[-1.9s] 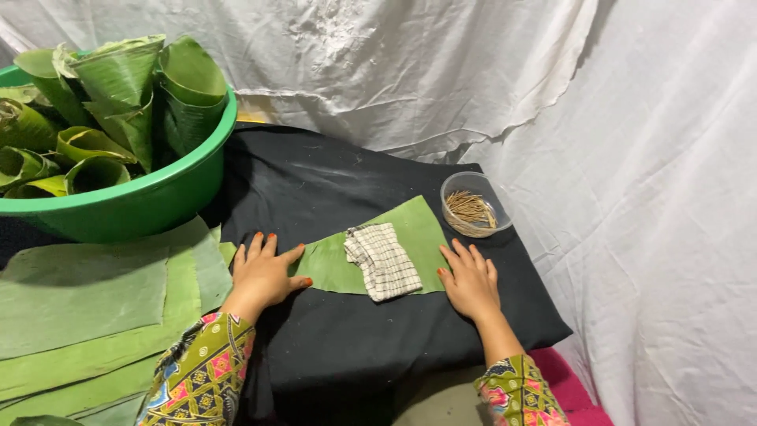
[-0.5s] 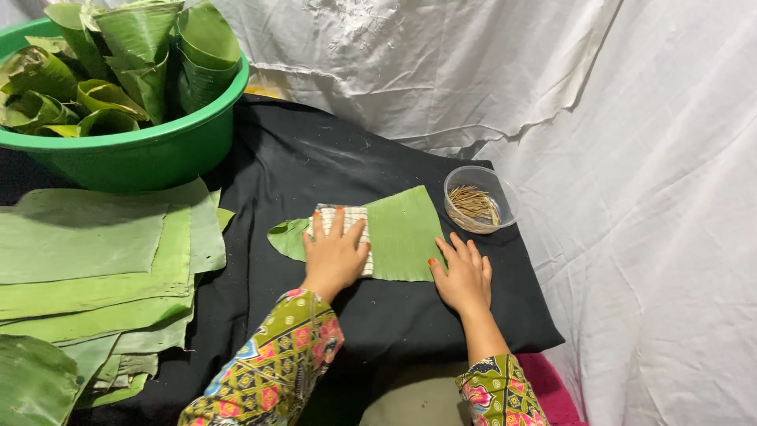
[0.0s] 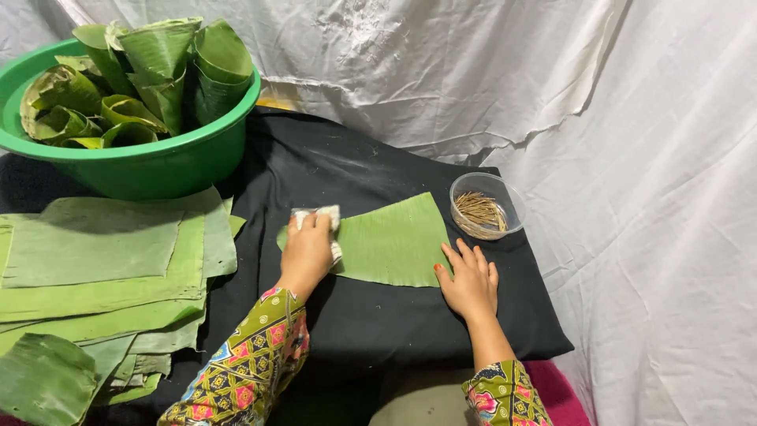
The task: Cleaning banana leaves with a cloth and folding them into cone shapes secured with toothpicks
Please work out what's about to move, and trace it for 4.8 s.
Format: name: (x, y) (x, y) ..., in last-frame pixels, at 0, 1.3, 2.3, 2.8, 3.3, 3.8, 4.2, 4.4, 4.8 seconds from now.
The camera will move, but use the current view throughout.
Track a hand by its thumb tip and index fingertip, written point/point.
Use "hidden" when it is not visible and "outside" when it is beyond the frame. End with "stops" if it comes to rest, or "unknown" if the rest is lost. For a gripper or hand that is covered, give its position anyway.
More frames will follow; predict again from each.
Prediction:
white checked cloth: (316, 233) (309, 232) (336, 238) (311, 233) (380, 239) (336, 236) (311, 231) (366, 225) (376, 247)
left hand: (325, 235)/(325, 231) (330, 239)/(325, 218) (370, 253)/(357, 227) (331, 238)/(332, 224) (410, 256)/(407, 233) (364, 248)/(360, 227) (325, 240)/(331, 219) (374, 246)/(384, 218) (401, 264)/(394, 237)

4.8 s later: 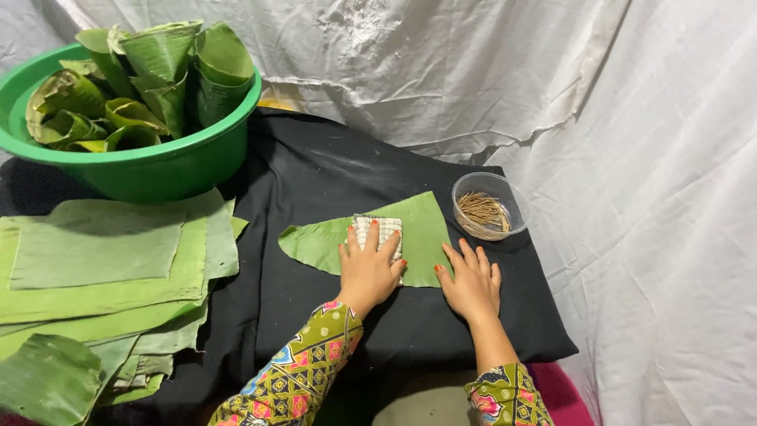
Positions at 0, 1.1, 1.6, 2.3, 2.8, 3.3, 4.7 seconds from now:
white checked cloth: (377, 245) (299, 226) (355, 218) (314, 230) (305, 194) (391, 243) (265, 210)
left hand: (402, 262)/(395, 235) (317, 238)/(317, 216) (356, 241)/(370, 218) (335, 248)/(330, 225) (310, 215)/(318, 185) (412, 268)/(408, 238) (293, 227)/(283, 203)

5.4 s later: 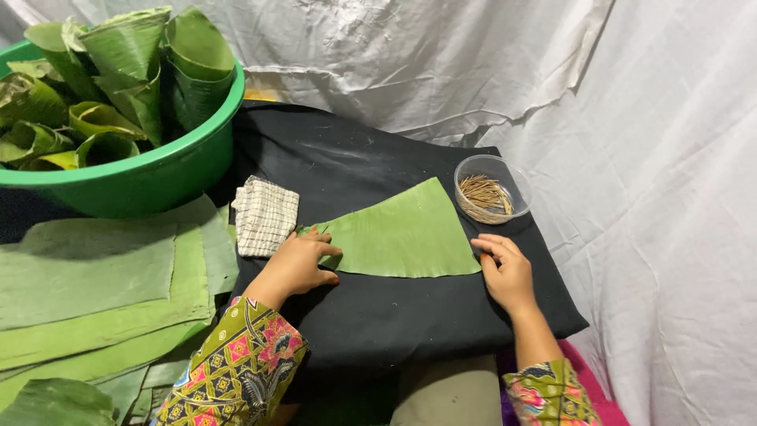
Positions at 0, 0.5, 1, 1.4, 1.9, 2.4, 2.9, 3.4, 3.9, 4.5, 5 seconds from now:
white checked cloth: (265, 218) (265, 218) (265, 218) (265, 218) (265, 218) (265, 218) (265, 218) (265, 218) (265, 218) (265, 215) (240, 194)
tapered banana leaf piece: (395, 235) (397, 236) (397, 232) (397, 232) (410, 222) (403, 229) (385, 238) (377, 231) stops
left hand: (337, 282)/(340, 253) (334, 273)/(338, 254) (337, 275)/(339, 254) (342, 274)/(338, 256) (326, 241)/(332, 239) (306, 225)/(312, 219) (293, 221)/(296, 215) (295, 221)/(296, 204) (292, 222)/(293, 203) (262, 222)/(252, 192) (237, 204)/(224, 170)
right hand: (485, 258)/(472, 243) (486, 275)/(477, 259) (490, 252)/(485, 250) (489, 245)/(485, 244) (502, 237)/(500, 235) (514, 223)/(513, 219) (471, 188)/(471, 181) (438, 187)/(436, 181) (439, 226)/(423, 213) (422, 258)/(422, 236) (428, 258)/(429, 236)

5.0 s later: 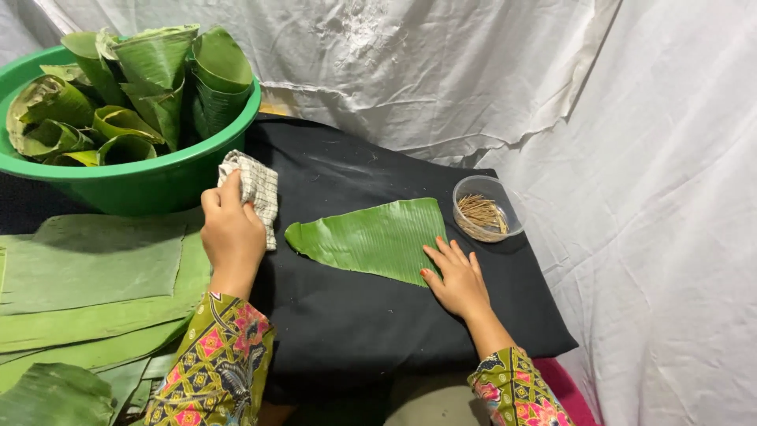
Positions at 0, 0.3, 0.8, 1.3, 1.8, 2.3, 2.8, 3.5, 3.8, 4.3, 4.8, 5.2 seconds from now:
white checked cloth: (250, 198) (349, 211) (368, 239) (352, 241) (309, 241) (382, 234) (347, 238) (304, 231) (370, 230) (346, 236) (309, 235) (368, 229)
left hand: (247, 207)/(238, 174) (334, 215)/(322, 186) (392, 247)/(383, 221) (381, 252)/(375, 229) (324, 245)/(328, 227) (395, 243)/(402, 222) (372, 253)/(366, 232) (314, 241)/(319, 218) (376, 244)/(385, 217) (372, 251)/(367, 229) (330, 247)/(327, 223) (384, 242)/(384, 219)

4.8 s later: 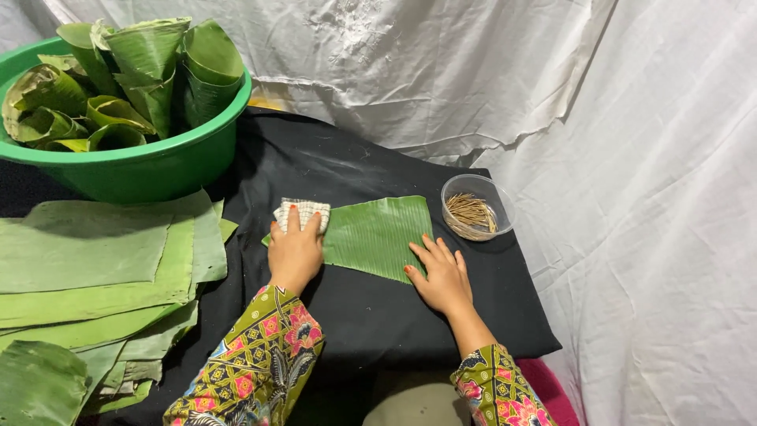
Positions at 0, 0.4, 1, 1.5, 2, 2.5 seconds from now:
white checked cloth: (300, 228) (358, 223) (317, 227) (287, 222) (356, 245) (357, 245)
left hand: (320, 240)/(318, 216) (374, 236)/(374, 213) (343, 240)/(336, 218) (296, 231)/(301, 207) (377, 248)/(363, 230) (307, 251)/(302, 228)

